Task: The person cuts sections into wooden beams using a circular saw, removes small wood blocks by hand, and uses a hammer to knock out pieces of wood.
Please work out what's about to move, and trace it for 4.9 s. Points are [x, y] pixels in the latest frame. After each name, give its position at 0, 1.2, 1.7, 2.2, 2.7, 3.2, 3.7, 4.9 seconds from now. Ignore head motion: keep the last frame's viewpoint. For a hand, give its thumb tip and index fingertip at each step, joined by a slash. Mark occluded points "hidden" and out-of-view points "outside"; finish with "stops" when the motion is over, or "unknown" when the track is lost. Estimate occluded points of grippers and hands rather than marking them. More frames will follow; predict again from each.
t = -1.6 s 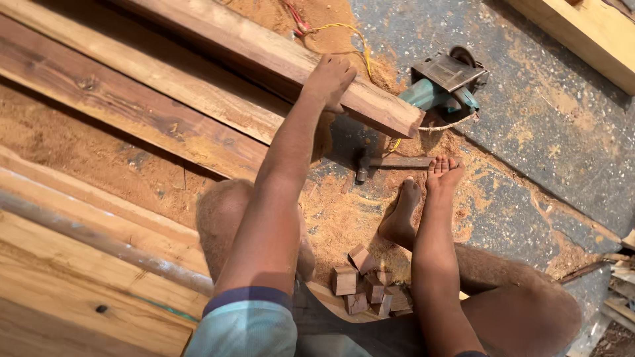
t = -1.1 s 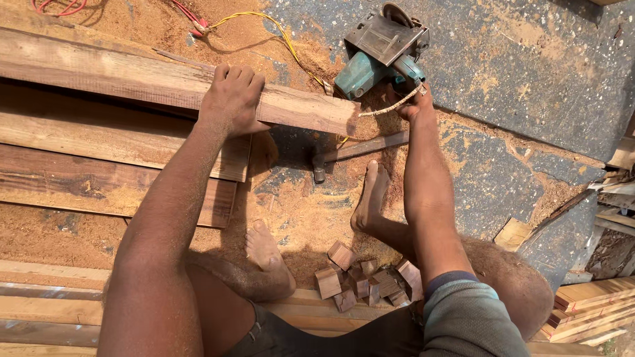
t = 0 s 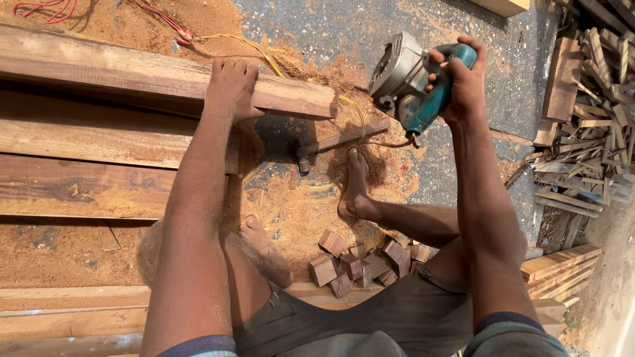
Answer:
teal circular saw: [415, 81] [315, 157] [314, 152] [306, 151] [302, 148] [305, 138] [307, 126] outside
long reddish-brown wooden beam: [169, 75] [176, 77] [176, 76] [195, 80] [201, 75] [197, 73] [195, 74] [146, 77]
left hand: [261, 117]/[250, 69] [294, 116]/[285, 71] [295, 116]/[287, 70] [295, 115]/[288, 69] [290, 108]/[292, 68] [289, 107]/[293, 70] [289, 106]/[293, 72] [283, 121]/[273, 80]
right hand: [444, 68]/[464, 40] [366, 133]/[376, 118] [366, 131]/[375, 115] [361, 140]/[370, 125] [362, 136]/[372, 123] [364, 127]/[375, 114] [365, 114]/[376, 100] outside

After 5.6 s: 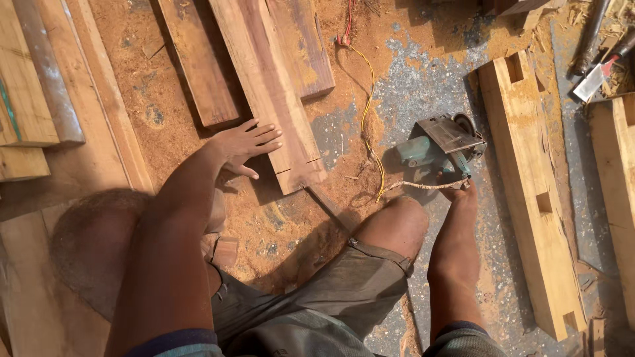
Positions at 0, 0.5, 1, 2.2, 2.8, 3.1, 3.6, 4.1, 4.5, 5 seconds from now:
teal circular saw: [444, 147] [443, 146] [441, 147] [422, 122] [402, 150] [351, 195] [339, 190] [330, 193] [336, 185] [333, 186]
long reddish-brown wooden beam: [266, 89] [269, 98] [264, 81] [286, 129] [291, 125] [288, 121] [286, 138] [282, 151] stops
left hand: [253, 178]/[277, 144] [314, 150]/[290, 129] [319, 148]/[294, 133] [282, 164]/[267, 157] [287, 157]/[273, 150] [287, 152]/[277, 150] [271, 157]/[257, 151] [385, 225]/[340, 199] [396, 203]/[358, 178] [395, 199]/[358, 178]
right hand: [463, 168]/[453, 158] [451, 156]/[440, 149] [450, 156]/[439, 156] [468, 123]/[456, 123] [429, 126]/[438, 109] [368, 167]/[370, 151] [351, 162]/[352, 148] [354, 154]/[354, 139] [350, 161]/[350, 149] [347, 166]/[347, 151]

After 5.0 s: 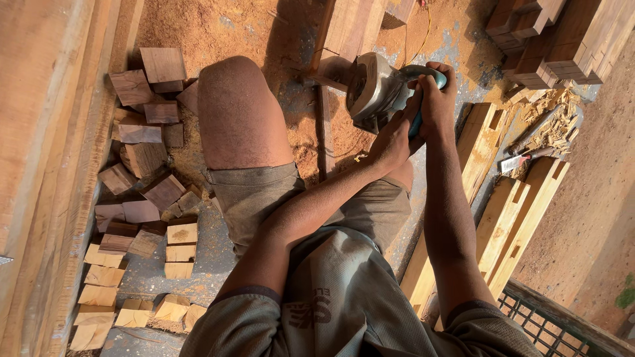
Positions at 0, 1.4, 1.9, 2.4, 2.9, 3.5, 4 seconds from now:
teal circular saw: [385, 91] [381, 90] [379, 92] [373, 92] stops
left hand: [424, 136]/[412, 98] [417, 135]/[406, 94] [409, 137]/[401, 99] [405, 137]/[397, 102] [397, 144]/[393, 110] [396, 146]/[396, 110] [400, 138]/[397, 106]
right hand: [422, 77]/[429, 66] [417, 80]/[423, 71] [412, 86]/[418, 77] [407, 92]/[414, 83] [400, 103]/[409, 90] [399, 106]/[410, 94] [401, 100]/[412, 88]

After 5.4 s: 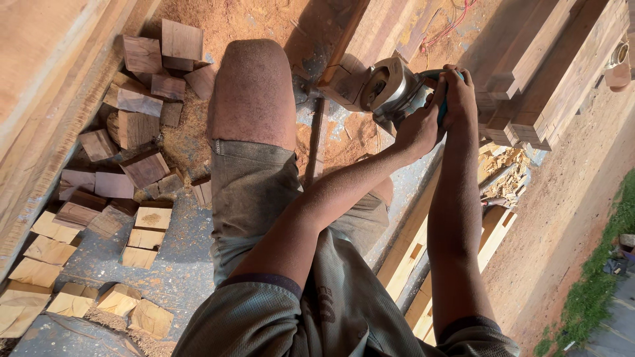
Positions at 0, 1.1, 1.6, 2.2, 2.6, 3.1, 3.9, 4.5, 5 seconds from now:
teal circular saw: [399, 91] [376, 97] [374, 95] [374, 93] [374, 94] [374, 94] [369, 99] stops
left hand: [442, 124]/[436, 96] [412, 140]/[406, 103] [413, 137]/[406, 96] [409, 138]/[405, 101] [413, 135]/[405, 98] [408, 136]/[402, 99] [399, 146]/[394, 105] [398, 147]/[393, 106] [393, 152]/[391, 112]
right hand: [445, 73]/[447, 67] [416, 89]/[423, 81] [416, 87]/[422, 79] [415, 88]/[422, 80] [417, 87]/[422, 78] [414, 90]/[421, 83] [404, 100]/[412, 93] [404, 102]/[412, 93] [401, 107]/[408, 97]

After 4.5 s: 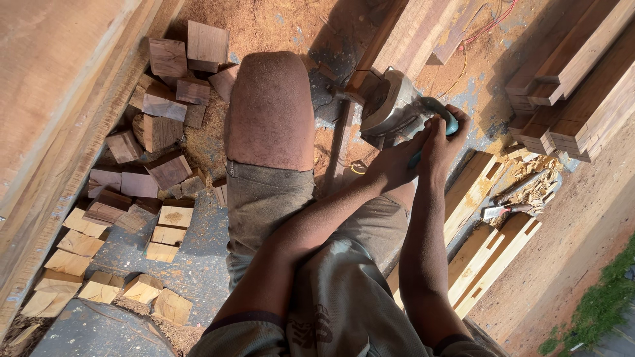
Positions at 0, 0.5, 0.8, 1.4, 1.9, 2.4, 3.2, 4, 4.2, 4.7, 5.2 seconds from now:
teal circular saw: [399, 109] [395, 110] [392, 110] [387, 112] [389, 110] [391, 109] [465, 94] [453, 132] [457, 136] [457, 145] [457, 145]
long reddish-brown wooden beam: [409, 42] [409, 42] [409, 42] [409, 42] [409, 42] [409, 42] [409, 42] [409, 42] [408, 59] [443, 10] outside
left hand: [427, 165]/[425, 121] [420, 167]/[422, 126] [411, 170]/[416, 129] [402, 171]/[408, 136] [405, 169]/[410, 133] [410, 168]/[414, 129] [443, 150]/[440, 121] [338, 85]/[329, 86] [347, 78]/[327, 73] [369, 73]/[349, 66] [389, 81]/[367, 72]
right hand: [438, 118]/[447, 109] [434, 123]/[443, 113] [427, 127]/[437, 118] [419, 133]/[430, 125] [419, 131]/[431, 123] [424, 128]/[435, 119] [518, 81]/[508, 83] [487, 146]/[481, 137] [481, 149]/[473, 144] [476, 193]/[473, 192] [421, 115]/[416, 107]

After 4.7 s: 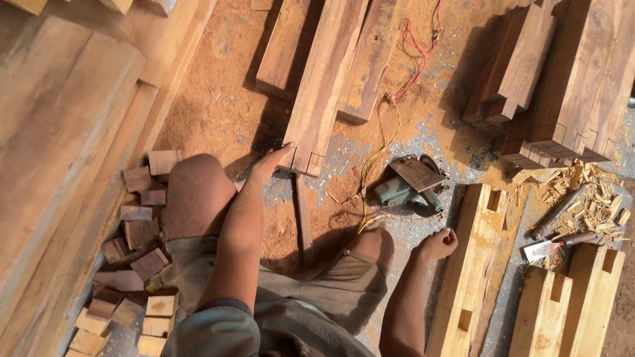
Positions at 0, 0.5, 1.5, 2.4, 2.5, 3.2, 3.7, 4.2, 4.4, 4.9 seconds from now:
long reddish-brown wooden beam: [323, 84] [339, 60] [341, 43] [302, 35] [300, 40] [327, 92] [317, 81] [324, 76] [330, 66] [334, 50]
left hand: [292, 146]/[287, 146] [304, 146]/[300, 145] [348, 148]/[327, 124] [295, 157]/[273, 115] [292, 160]/[269, 116] [327, 169]/[303, 157] [311, 174]/[293, 166] [292, 159]/[273, 159] [296, 153]/[278, 157] [310, 107]/[295, 116]
right hand: [447, 226]/[448, 225] [346, 165]/[351, 160] [348, 159]/[359, 154] [294, 163]/[287, 158] [295, 154]/[281, 154] [338, 172]/[355, 179] [332, 170]/[327, 177] [313, 168]/[313, 179] [314, 165]/[328, 167] [302, 151]/[324, 133]

